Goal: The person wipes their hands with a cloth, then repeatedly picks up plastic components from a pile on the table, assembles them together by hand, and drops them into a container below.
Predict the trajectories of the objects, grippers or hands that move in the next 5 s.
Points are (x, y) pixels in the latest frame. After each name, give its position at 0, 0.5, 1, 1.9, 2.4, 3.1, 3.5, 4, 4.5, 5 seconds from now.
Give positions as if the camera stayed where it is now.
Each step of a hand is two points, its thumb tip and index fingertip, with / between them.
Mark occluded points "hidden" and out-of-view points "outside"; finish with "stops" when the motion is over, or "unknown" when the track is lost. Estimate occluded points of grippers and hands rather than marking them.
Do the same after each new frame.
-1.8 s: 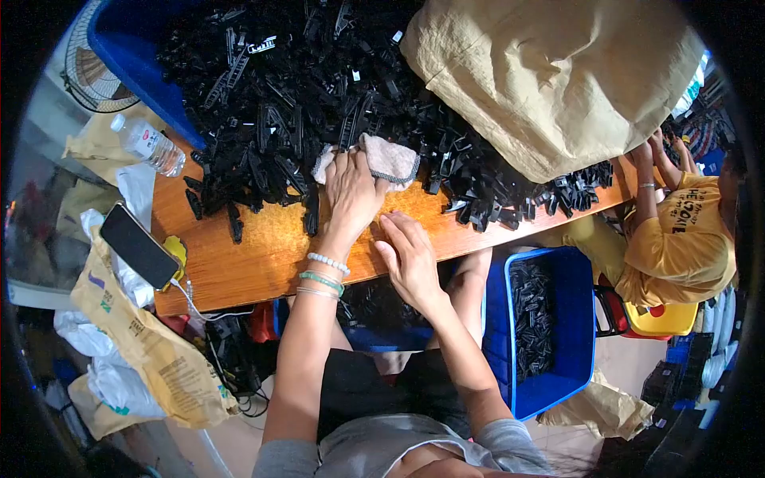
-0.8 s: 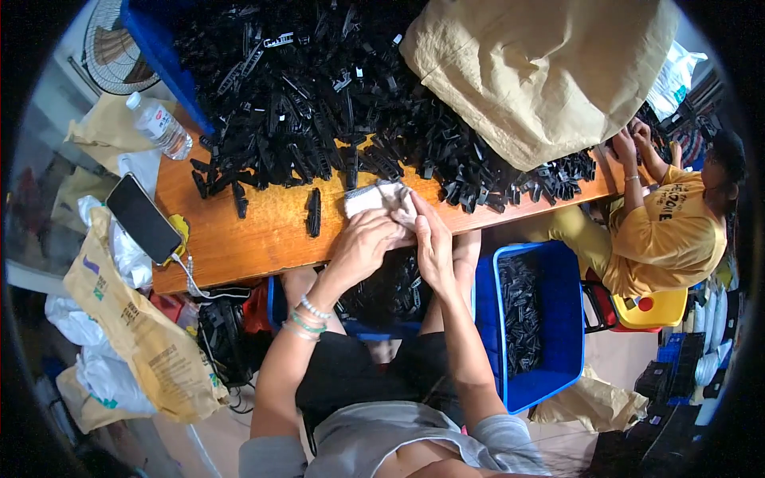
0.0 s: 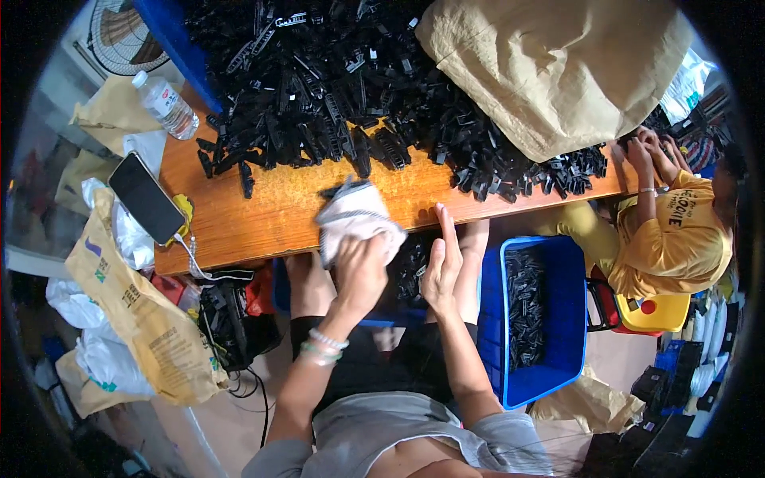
pale pink cloth: (359, 219) (390, 220) (209, 223) (205, 229) stops
long black plastic piece: (336, 189) (355, 182) (355, 182) (363, 181) (355, 208) (347, 222) (358, 215) (373, 222) hidden hidden
small black plastic buckle: hidden hidden hidden hidden hidden hidden (413, 211) (395, 223) hidden hidden
long black plastic piece: hidden hidden hidden hidden (352, 178) (352, 178) (352, 178) (352, 178) (356, 180) (363, 198)
left hand: (380, 250)/(382, 239) (406, 242)/(411, 234) (212, 208)/(203, 204) (372, 216)/(371, 199) (363, 220)/(358, 204) (344, 244)/(343, 233) (345, 218)/(347, 197) (362, 227)/(366, 211) (349, 190)/(350, 170) (354, 200)/(351, 190)
right hand: (436, 235)/(443, 205) (441, 231)/(427, 209) (395, 214)/(393, 197) (425, 148)/(420, 135) (398, 164)/(395, 155) (407, 162)/(409, 144) (419, 221)/(423, 203) (404, 234)/(400, 214) (453, 211)/(461, 200) (447, 195)/(449, 177)

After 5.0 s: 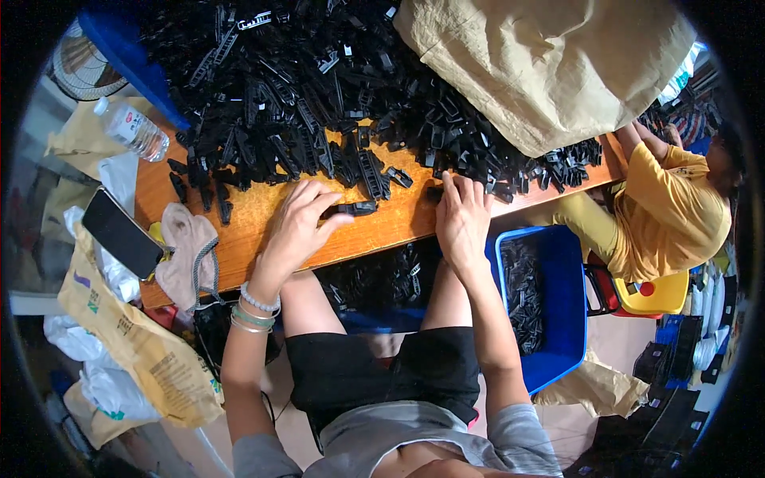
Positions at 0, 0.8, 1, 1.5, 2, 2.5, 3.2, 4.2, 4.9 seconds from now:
long black plastic piece: (351, 209) (375, 230) (371, 231) (368, 230) hidden hidden hidden hidden hidden
small black plastic buckle: (435, 194) (401, 224) (395, 230) (383, 230) hidden hidden hidden hidden hidden
long black plastic piece: (372, 174) (372, 174) (372, 174) (372, 174) (382, 187) (371, 235) (363, 241) hidden hidden
small black plastic buckle: (399, 177) (399, 177) (399, 177) (399, 177) (414, 176) (405, 227) (381, 238) hidden hidden
long black plastic piece: hidden hidden hidden hidden hidden (380, 172) (380, 172) (383, 230) (383, 229)
small black plastic buckle: hidden hidden hidden hidden hidden hidden hidden (432, 226) (416, 219)
left hand: (341, 212)/(338, 202) (358, 236)/(355, 223) (357, 237)/(357, 225) (365, 242)/(361, 226) (367, 211)/(377, 191) (375, 254)/(370, 242) (370, 251)/(364, 227) (359, 230)/(362, 221) (360, 230)/(363, 220)
right hand: (441, 197)/(442, 178) (408, 235)/(413, 220) (406, 238)/(406, 223) (394, 240)/(394, 225) (420, 188)/(418, 164) (405, 237)/(407, 209) (392, 250)/(388, 232) (438, 213)/(427, 212) (407, 235)/(410, 208)

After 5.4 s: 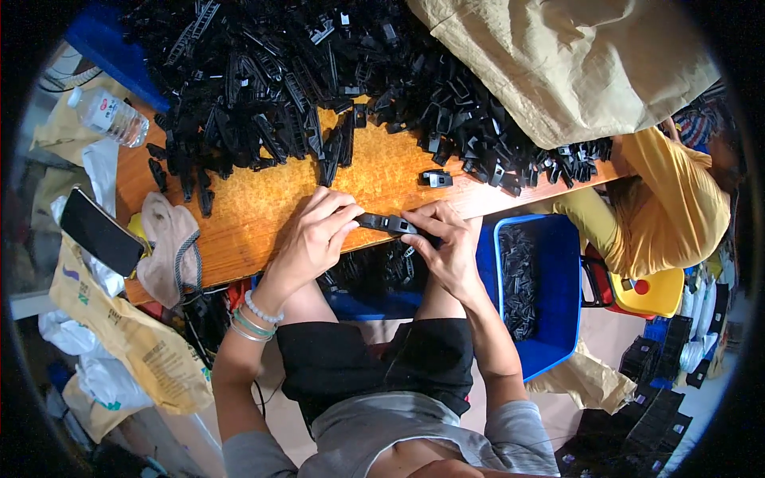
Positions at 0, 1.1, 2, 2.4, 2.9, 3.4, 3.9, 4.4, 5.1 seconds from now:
long black plastic piece: (331, 158) (335, 205) (363, 211) (356, 212) hidden hidden hidden hidden hidden
small black plastic buckle: hidden (427, 182) (390, 210) (375, 212) hidden hidden hidden hidden hidden
long black plastic piece: (347, 139) (347, 139) (347, 139) (347, 139) (356, 142) (398, 203) (383, 188) hidden hidden
small black plastic buckle: (435, 178) (435, 178) (435, 178) (435, 178) (431, 184) (415, 200) (399, 199) hidden hidden
long black plastic piece: hidden (324, 132) (324, 132) (324, 132) (324, 132) (324, 132) (324, 132) (330, 131) (361, 214)
left hand: (351, 222)/(356, 208) (321, 197)/(327, 178) (357, 217)/(356, 202) (367, 225)/(362, 202) (356, 163)/(350, 157) (382, 200)/(386, 181) (383, 203)/(390, 181) (330, 144)/(326, 140) (347, 222)/(346, 206)
right hand: (403, 240)/(401, 214) (437, 195)/(436, 171) (393, 221)/(399, 206) (383, 225)/(387, 204) (410, 196)/(419, 173) (421, 214)/(429, 197) (404, 214)/(410, 198) (431, 159)/(444, 148) (398, 227)/(400, 210)

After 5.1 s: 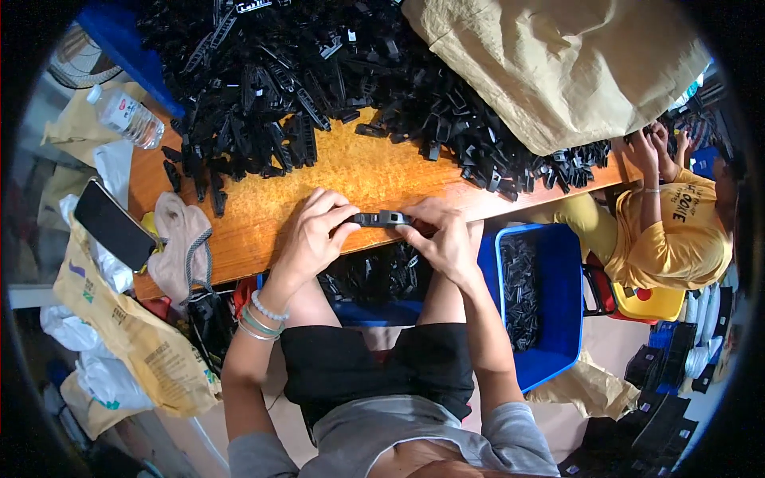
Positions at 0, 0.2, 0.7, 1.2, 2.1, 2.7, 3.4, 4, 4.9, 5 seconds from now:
long black plastic piece: hidden hidden (307, 143) (357, 212) (369, 218) (359, 218) hidden hidden hidden hidden
small black plastic buckle: hidden hidden hidden (455, 184) (396, 218) (377, 216) hidden hidden hidden hidden
small black plastic buckle: hidden hidden hidden hidden hidden hidden hidden (466, 201) (411, 196) (399, 215)
small black plastic buckle: hidden hidden hidden hidden hidden hidden hidden (453, 193) (401, 183) (401, 183)
left hand: (353, 227)/(353, 211) (357, 226)/(357, 211) (306, 167)/(320, 144) (339, 223)/(341, 209) (355, 226)/(353, 211) (355, 223)/(354, 211) (263, 177)/(271, 159) (378, 212)/(382, 203) (354, 221)/(353, 206) (354, 220)/(352, 206)
right hand: (402, 231)/(404, 215) (398, 231)/(400, 213) (433, 227)/(437, 217) (461, 194)/(468, 184) (396, 226)/(394, 210) (388, 225)/(380, 207) (502, 205)/(504, 193) (459, 209)/(463, 202) (420, 211)/(419, 192) (410, 226)/(408, 208)

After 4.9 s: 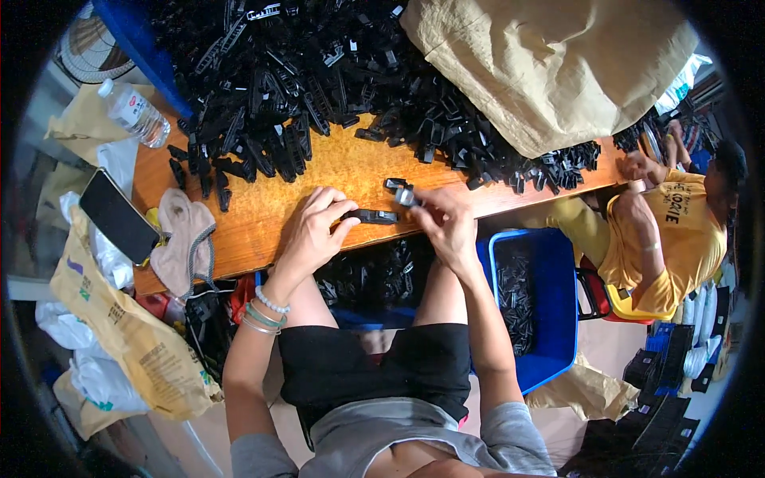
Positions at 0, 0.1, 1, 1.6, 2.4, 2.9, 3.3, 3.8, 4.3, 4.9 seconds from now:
small black plastic buckle: (406, 197) (395, 215) hidden hidden hidden hidden hidden hidden hidden hidden
long black plastic piece: hidden hidden (312, 190) (346, 203) hidden hidden hidden hidden hidden hidden
small black plastic buckle: (396, 184) (396, 184) (397, 187) (377, 203) hidden hidden hidden hidden hidden hidden
long black plastic piece: hidden hidden hidden hidden (298, 150) (335, 208) (362, 219) (372, 226) (373, 226) hidden
small black plastic buckle: hidden hidden hidden hidden hidden (456, 185) (443, 193) (392, 226) (396, 227) hidden
left hand: (352, 221)/(351, 207) (351, 221)/(350, 207) (301, 196)/(308, 179) (341, 205)/(335, 192) (291, 172)/(302, 154) (326, 211)/(337, 195) (352, 227)/(348, 216) (360, 230)/(361, 216) (362, 233)/(365, 221) (296, 148)/(309, 128)
right hand: (414, 212)/(414, 194) (405, 226)/(403, 209) (393, 194)/(398, 174) (382, 214)/(383, 194) (406, 244)/(406, 226) (455, 188)/(462, 181) (438, 200)/(443, 180) (400, 236)/(397, 220) (403, 239)/(401, 219) (463, 191)/(466, 183)

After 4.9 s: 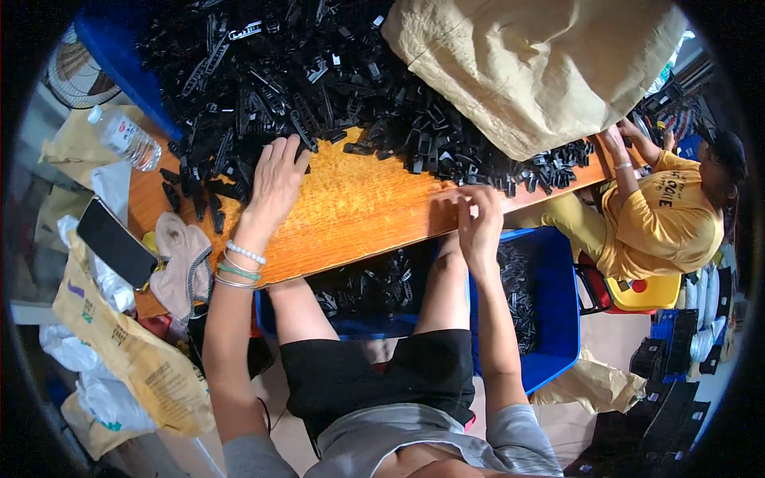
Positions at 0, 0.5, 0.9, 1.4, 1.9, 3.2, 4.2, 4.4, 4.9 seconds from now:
long black plastic piece: (300, 155) (357, 225) (365, 230) (356, 234) hidden hidden hidden hidden hidden
small black plastic buckle: hidden (425, 194) (392, 228) (376, 232) hidden hidden hidden hidden hidden
long black plastic piece: hidden hidden hidden hidden (299, 200) (358, 233) hidden hidden hidden
small black plastic buckle: hidden hidden hidden hidden (460, 179) (373, 232) hidden hidden hidden
small black plastic buckle: hidden hidden hidden hidden hidden hidden (404, 198) (391, 219) (384, 238)
left hand: (290, 164)/(302, 144) (352, 232)/(351, 219) (351, 235)/(350, 224) (365, 245)/(360, 227) (291, 203)/(294, 186) (357, 238)/(356, 226) (351, 238)/(347, 224) (350, 238)/(345, 223) (354, 243)/(352, 229)
right hand: (457, 199)/(460, 191) (425, 201)/(431, 177) (398, 241)/(398, 221) (388, 244)/(383, 225) (453, 183)/(459, 172) (376, 240)/(376, 223) (406, 205)/(413, 189) (392, 224)/(395, 205) (389, 250)/(392, 232)

